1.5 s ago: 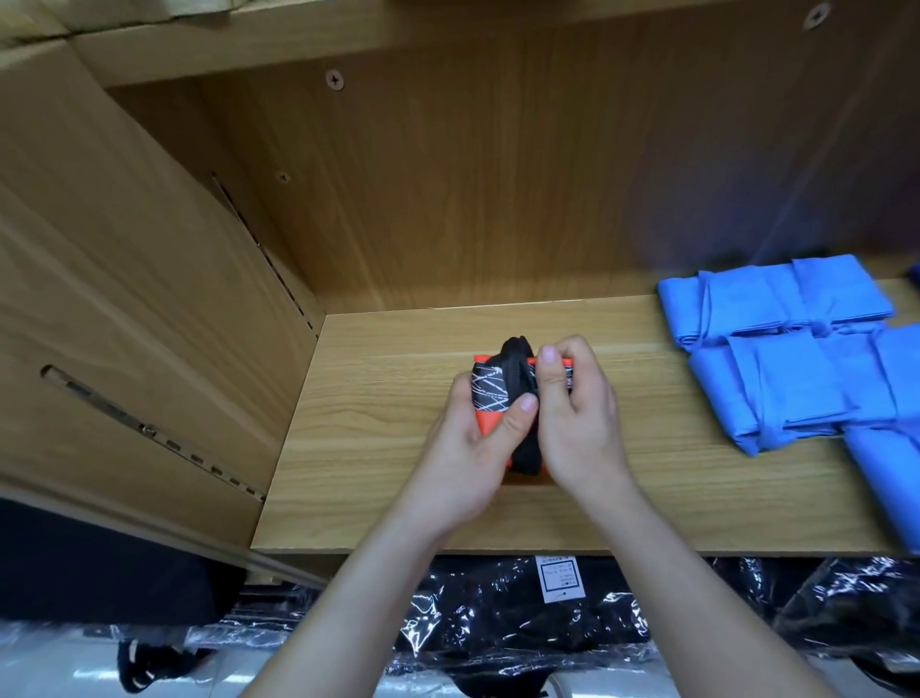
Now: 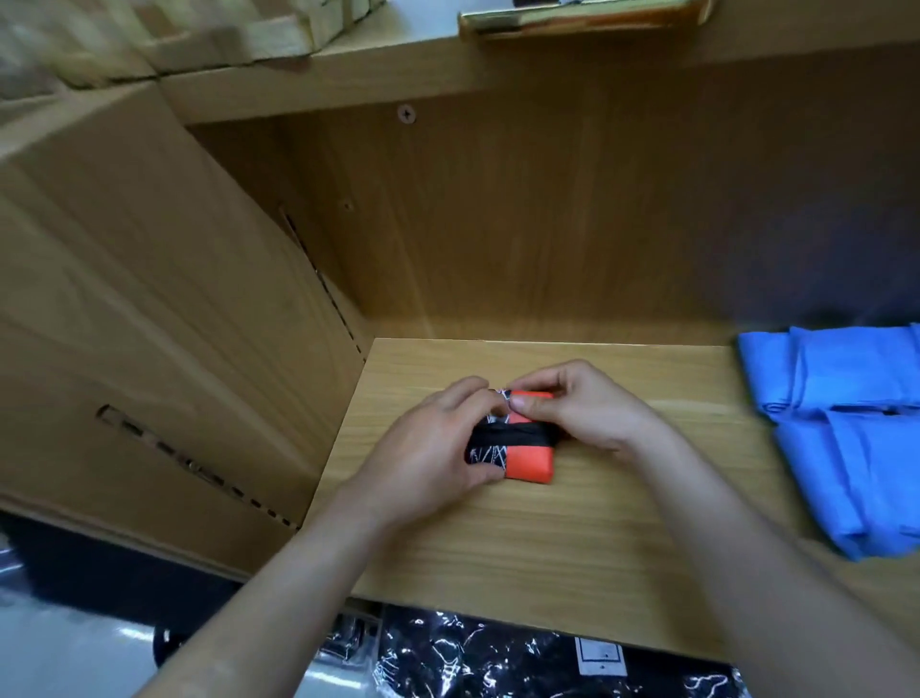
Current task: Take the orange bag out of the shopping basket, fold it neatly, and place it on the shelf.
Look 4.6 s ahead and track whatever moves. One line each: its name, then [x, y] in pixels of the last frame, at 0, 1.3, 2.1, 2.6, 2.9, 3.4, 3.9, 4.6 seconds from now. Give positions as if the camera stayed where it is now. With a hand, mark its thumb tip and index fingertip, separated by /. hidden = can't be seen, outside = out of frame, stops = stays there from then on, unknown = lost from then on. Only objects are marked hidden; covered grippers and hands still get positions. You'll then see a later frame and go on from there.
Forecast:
orange bag with black handles: [513, 439] [400, 349] stops
left hand: [505, 469]/[510, 398] [390, 423]/[407, 387] outside unknown
right hand: [507, 402]/[501, 401] [610, 445]/[590, 436] unknown

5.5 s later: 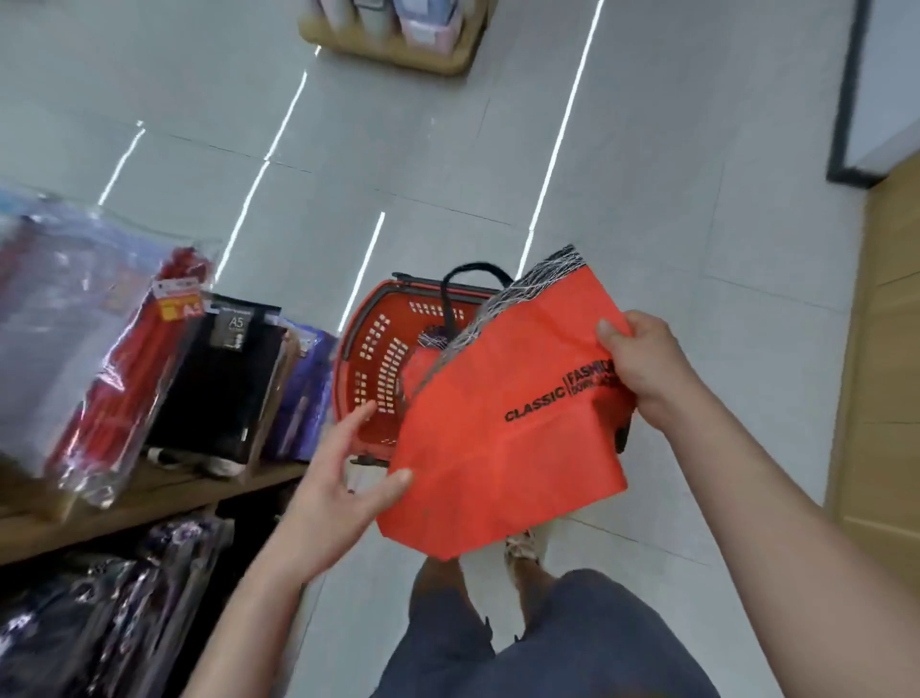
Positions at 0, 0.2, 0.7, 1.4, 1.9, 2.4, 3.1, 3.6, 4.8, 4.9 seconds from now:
orange bag with black handles: [510, 425] [536, 437] [171, 669] hidden hidden hidden hidden hidden hidden hidden
left hand: [412, 481]/[384, 406] [584, 640]/[481, 460] outside unknown
right hand: [594, 321]/[587, 336] [576, 337]/[563, 332] outside unknown

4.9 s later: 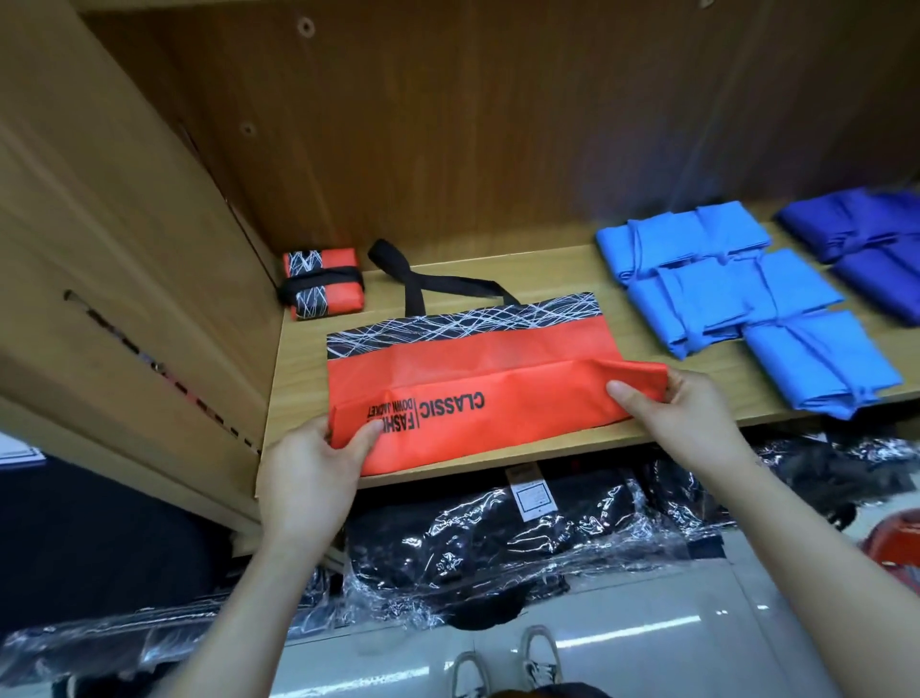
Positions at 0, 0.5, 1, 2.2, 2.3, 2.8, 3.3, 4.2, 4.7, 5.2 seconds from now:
orange bag with black handles: [482, 383] [477, 391] [484, 407] [489, 387] [492, 385] [490, 404] [477, 420] [499, 371] [488, 373] [490, 390]
left hand: [379, 413]/[362, 432] [374, 430]/[357, 391] [376, 492]/[394, 415] [407, 419]/[398, 398] [421, 429]/[395, 406] [422, 440]/[392, 388] [438, 450]/[418, 415] [475, 417]/[458, 448] [437, 447]/[437, 393] [474, 482]/[476, 416]
right hand: [605, 387]/[614, 388] [596, 390]/[592, 343] [595, 460]/[568, 393] [580, 362]/[606, 310] [582, 357]/[612, 316] [583, 345]/[595, 327] [561, 347]/[579, 292] [524, 411]/[538, 455] [502, 413]/[507, 376] [500, 396]/[515, 363]

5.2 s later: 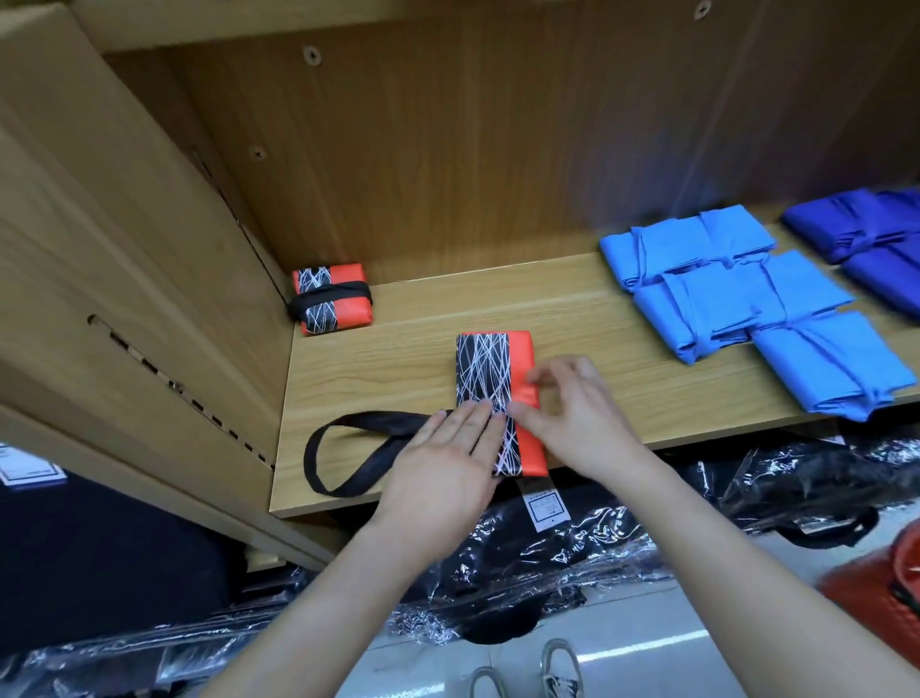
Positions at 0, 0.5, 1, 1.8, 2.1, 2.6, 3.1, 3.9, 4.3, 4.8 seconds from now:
orange bag with black handles: [499, 400] [505, 409] [508, 397] [526, 424] [590, 380] [549, 392] [534, 437] [566, 396] [553, 388] [523, 406]
left hand: [486, 493]/[486, 426] [500, 458]/[490, 422] [507, 403]/[473, 347] [541, 413]/[514, 388] [497, 529]/[489, 410] [424, 423]/[459, 386] [438, 415]/[425, 339] [456, 463]/[498, 454] [444, 462]/[473, 397] [490, 418]/[489, 348]
right hand: [509, 405]/[523, 373] [496, 380]/[509, 364] [517, 358]/[494, 363] [506, 348]/[559, 407] [566, 307]/[624, 364] [517, 325]/[575, 365] [473, 425]/[465, 385] [516, 352]/[538, 368] [526, 346]/[537, 349] [506, 399]/[518, 373]

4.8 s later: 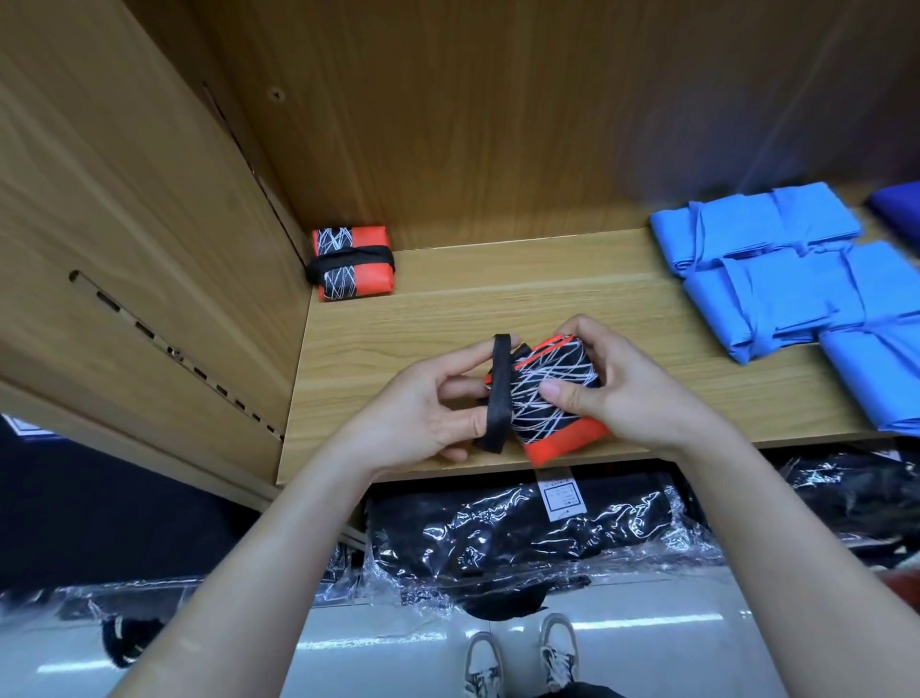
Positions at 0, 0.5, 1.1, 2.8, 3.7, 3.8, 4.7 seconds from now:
orange bag with black handles: [552, 399] [565, 373] [569, 414] [629, 437] [573, 381] [571, 378] [562, 343]
left hand: [514, 412]/[520, 331] [497, 384]/[507, 343] [464, 335]/[479, 318] [493, 491]/[480, 427] [536, 448]/[516, 400] [540, 447]/[510, 397] [524, 382]/[488, 328]
right hand: [533, 389]/[549, 361] [568, 353]/[546, 347] [543, 393]/[546, 343] [589, 443]/[539, 366] [550, 377]/[580, 328] [561, 367]/[580, 328] [584, 323]/[601, 304]

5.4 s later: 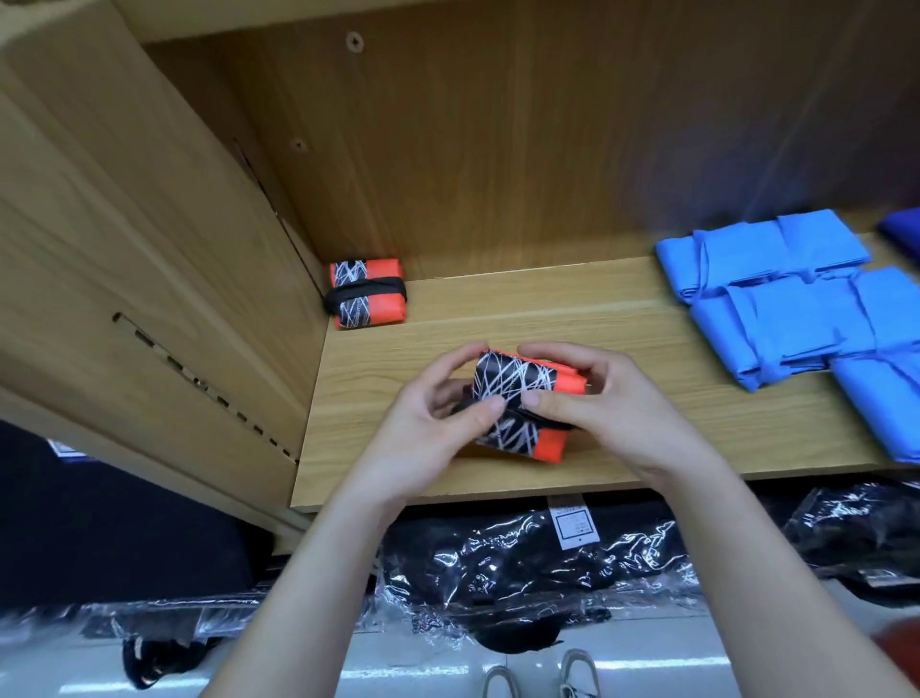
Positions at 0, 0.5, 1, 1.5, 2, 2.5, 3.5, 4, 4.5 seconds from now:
orange bag with black handles: [523, 406] [380, 362] [353, 337] [343, 341] hidden hidden hidden hidden hidden
left hand: [514, 399]/[489, 339] [367, 353]/[340, 326] [372, 361]/[364, 319] [399, 395]/[411, 376] [739, 548]/[767, 546] outside outside outside outside
right hand: [515, 398]/[514, 350] [420, 397]/[412, 334] [409, 372]/[392, 352] [611, 392]/[593, 386] outside outside outside outside outside

